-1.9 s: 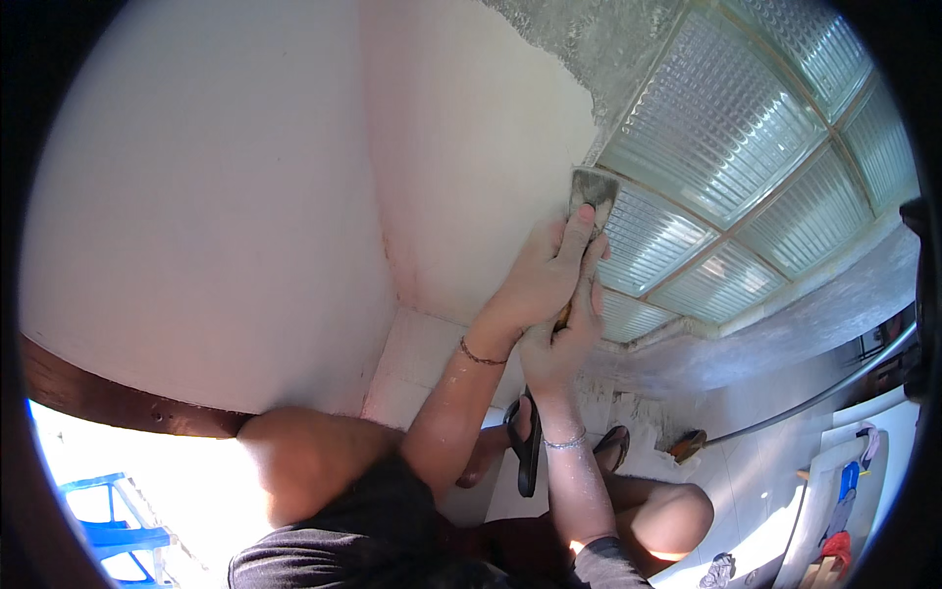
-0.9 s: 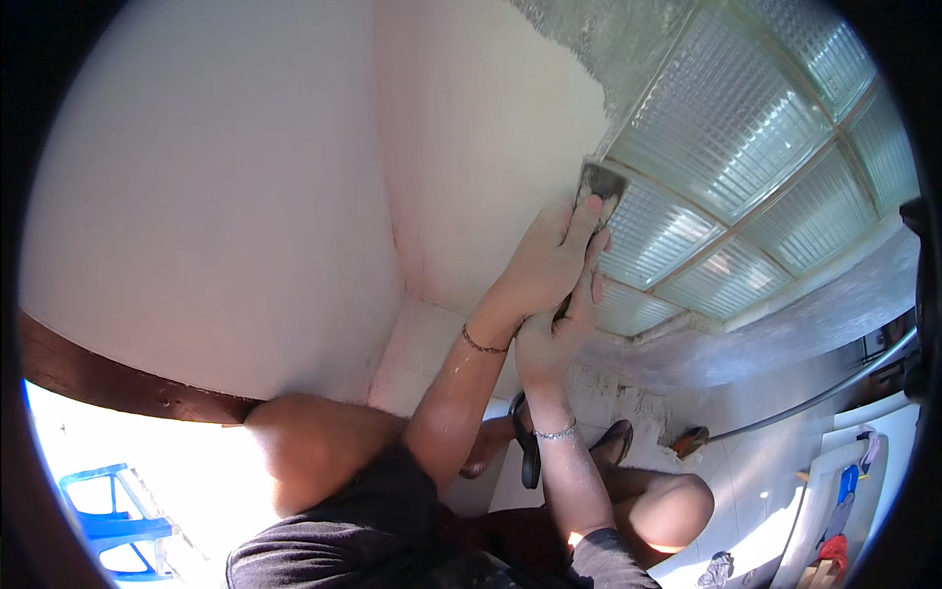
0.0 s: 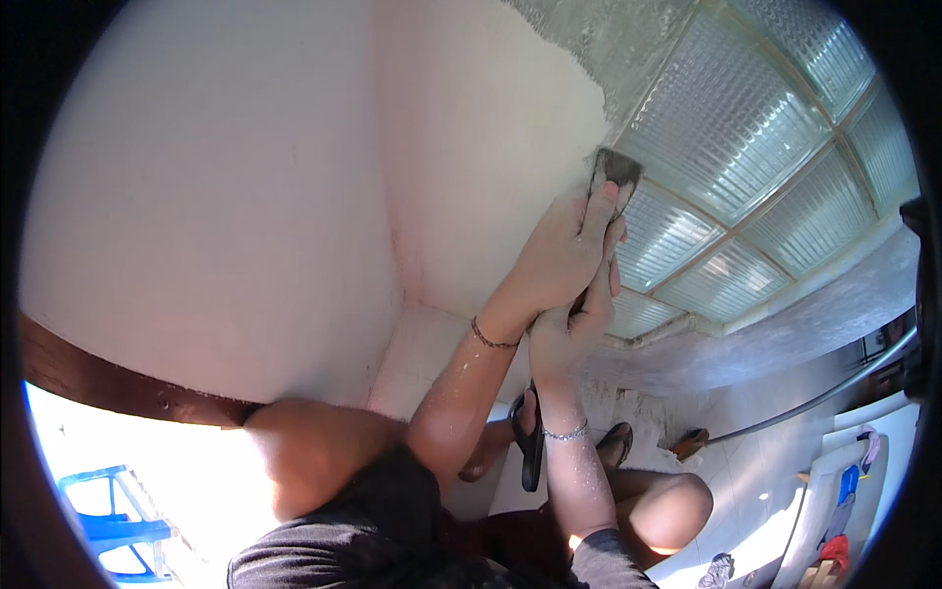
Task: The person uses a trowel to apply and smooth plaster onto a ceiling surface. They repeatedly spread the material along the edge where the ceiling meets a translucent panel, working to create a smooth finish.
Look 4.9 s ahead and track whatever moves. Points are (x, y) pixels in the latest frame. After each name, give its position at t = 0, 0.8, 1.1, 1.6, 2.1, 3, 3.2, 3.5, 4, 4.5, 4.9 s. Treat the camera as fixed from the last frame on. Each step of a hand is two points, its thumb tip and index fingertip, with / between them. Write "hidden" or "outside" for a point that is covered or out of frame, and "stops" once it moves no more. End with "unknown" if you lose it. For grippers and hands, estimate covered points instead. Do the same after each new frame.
metal putty knife with orange handle: (603, 215) (593, 221) (608, 210) (599, 219) (599, 214) (611, 202) (640, 153) (591, 212) (584, 230) (585, 225) (590, 213)
left hand: (605, 185)/(602, 230) (605, 189)/(607, 235) (612, 180)/(612, 225) (607, 184)/(608, 228) (612, 180)/(615, 233) (626, 165)/(625, 223) (642, 130)/(634, 188) (601, 177)/(600, 228) (591, 200)/(595, 245) (593, 194)/(594, 242) (607, 172)/(601, 230)
right hand: (554, 278)/(601, 227) (554, 282)/(598, 227) (564, 276)/(609, 220) (560, 279)/(602, 227) (556, 284)/(607, 222) (573, 256)/(629, 202) (591, 237)/(643, 176) (544, 275)/(609, 216) (544, 292)/(597, 238) (543, 293)/(599, 232) (550, 274)/(599, 217)

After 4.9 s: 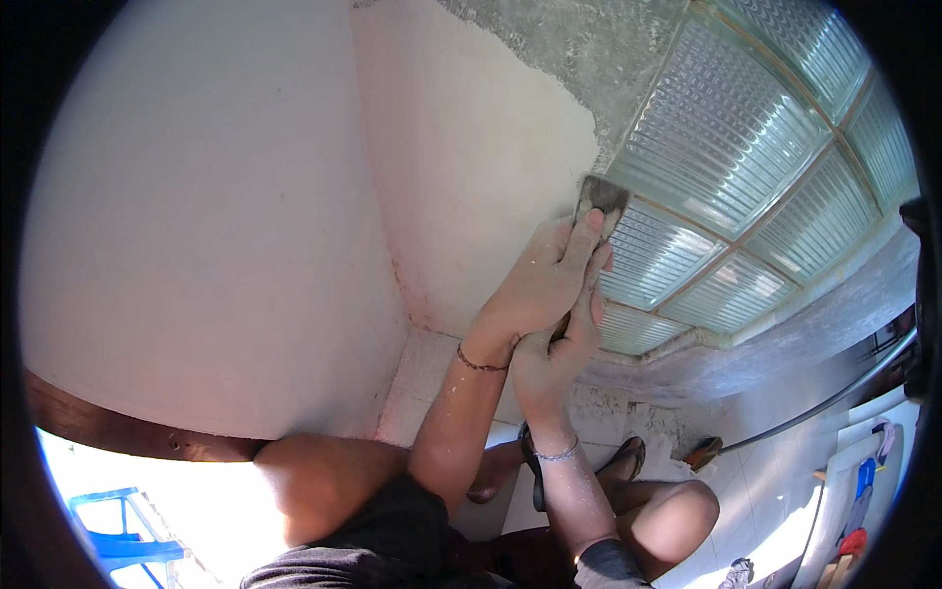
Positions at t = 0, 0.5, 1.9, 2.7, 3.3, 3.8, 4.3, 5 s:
left hand: (602, 198)/(600, 256) (602, 199)/(605, 252) (593, 216)/(599, 274) (606, 194)/(619, 256) (603, 185)/(616, 247) (589, 215)/(599, 263) (588, 209)/(588, 247) (602, 197)/(600, 256)
right hand: (550, 303)/(597, 242) (553, 300)/(613, 239) (536, 320)/(599, 254) (570, 296)/(599, 237) (562, 290)/(620, 224) (540, 318)/(594, 253) (542, 300)/(593, 239) (544, 306)/(604, 239)

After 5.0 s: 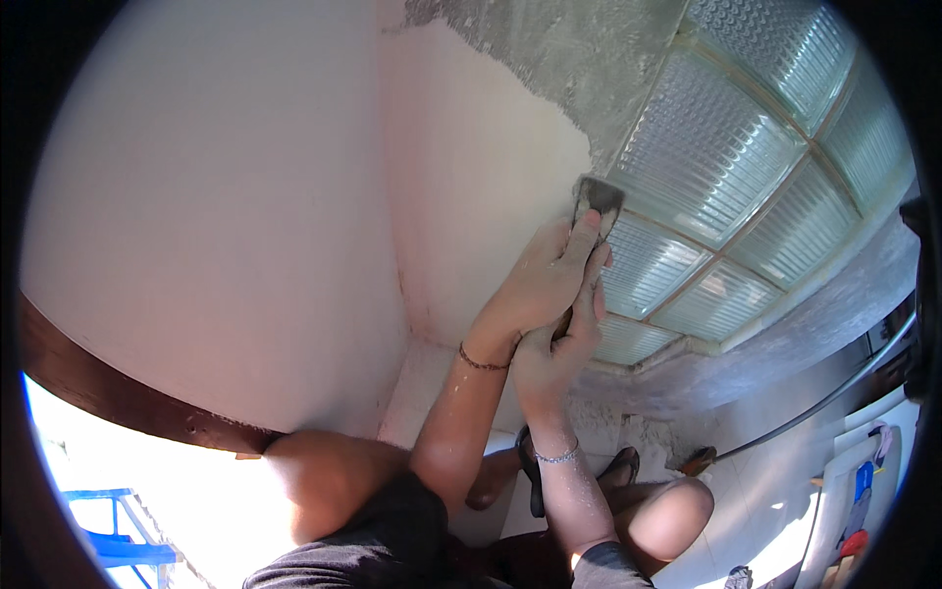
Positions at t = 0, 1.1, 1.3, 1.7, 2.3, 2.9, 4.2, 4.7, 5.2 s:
left hand: (597, 211)/(595, 264) (606, 203)/(612, 258) (603, 200)/(614, 258) (605, 201)/(608, 257) (583, 218)/(595, 273) (588, 226)/(601, 282) (590, 203)/(611, 262) (588, 222)/(600, 271) (576, 219)/(583, 261)
right hand: (544, 311)/(598, 249) (554, 296)/(602, 241) (551, 298)/(601, 243) (559, 298)/(598, 242) (540, 314)/(591, 256) (552, 320)/(596, 265) (561, 300)/(600, 242) (554, 310)/(593, 259) (543, 312)/(586, 255)

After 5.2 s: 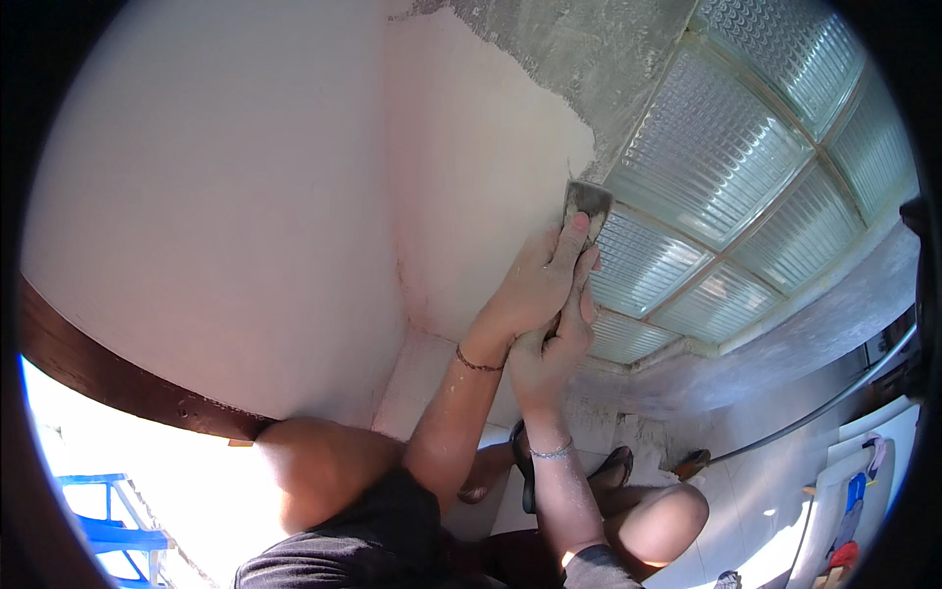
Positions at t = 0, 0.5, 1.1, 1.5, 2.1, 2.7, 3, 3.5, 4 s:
left hand: (578, 213)/(583, 256) (593, 212)/(584, 246) (589, 218)/(582, 266) (586, 216)/(582, 266) (598, 204)/(596, 253) (599, 201)/(600, 252) (602, 197)/(603, 244) (590, 206)/(596, 245) (585, 207)/(584, 249)

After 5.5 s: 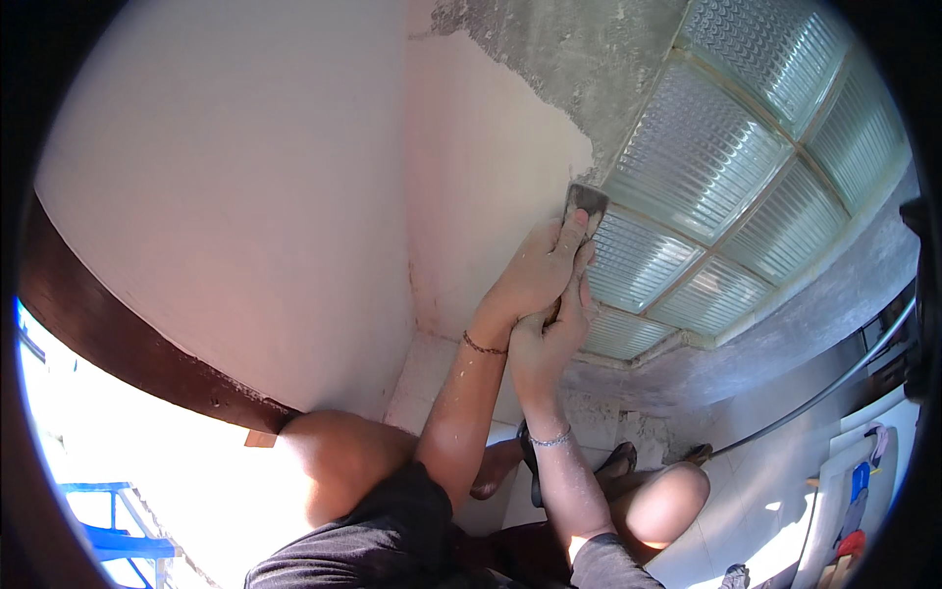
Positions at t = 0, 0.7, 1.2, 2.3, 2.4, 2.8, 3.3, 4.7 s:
metal putty knife with orange handle: (574, 240) (571, 238) (566, 270) (665, 298) (656, 279) (620, 256) (569, 225) (558, 233)
left hand: (587, 210)/(588, 248) (585, 200)/(591, 245) (539, 209)/(540, 220) (658, 207)/(649, 225) (740, 197)/(714, 203) (682, 244)/(671, 235) (564, 202)/(559, 213) (566, 194)/(557, 241)
right hand: (543, 291)/(583, 245) (543, 291)/(572, 240) (551, 297)/(590, 261) (643, 310)/(680, 289) (627, 297)/(651, 276) (546, 301)/(568, 281) (542, 247)/(546, 225) (532, 251)/(549, 228)

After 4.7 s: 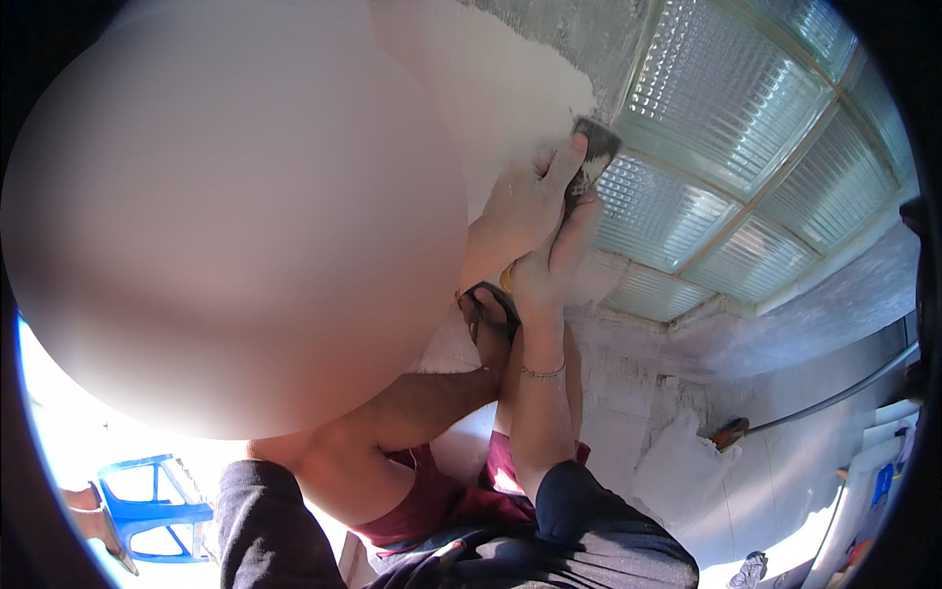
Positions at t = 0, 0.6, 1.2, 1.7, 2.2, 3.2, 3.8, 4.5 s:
metal putty knife with orange handle: (571, 184) (570, 183) (570, 179) (574, 180) (571, 178) (632, 248) (672, 269) (744, 346)
left hand: (576, 140)/(575, 193) (573, 140)/(571, 187) (572, 138)/(575, 193) (576, 138)/(574, 187) (574, 132)/(574, 185) (541, 167)/(528, 100) (525, 274)/(551, 239) (522, 297)/(531, 260)
right hand: (542, 204)/(561, 178) (544, 201)/(566, 177) (549, 204)/(561, 188) (548, 203)/(567, 181) (549, 200)/(565, 179) (623, 239)/(634, 235) (656, 262)/(685, 257) (738, 332)/(746, 338)

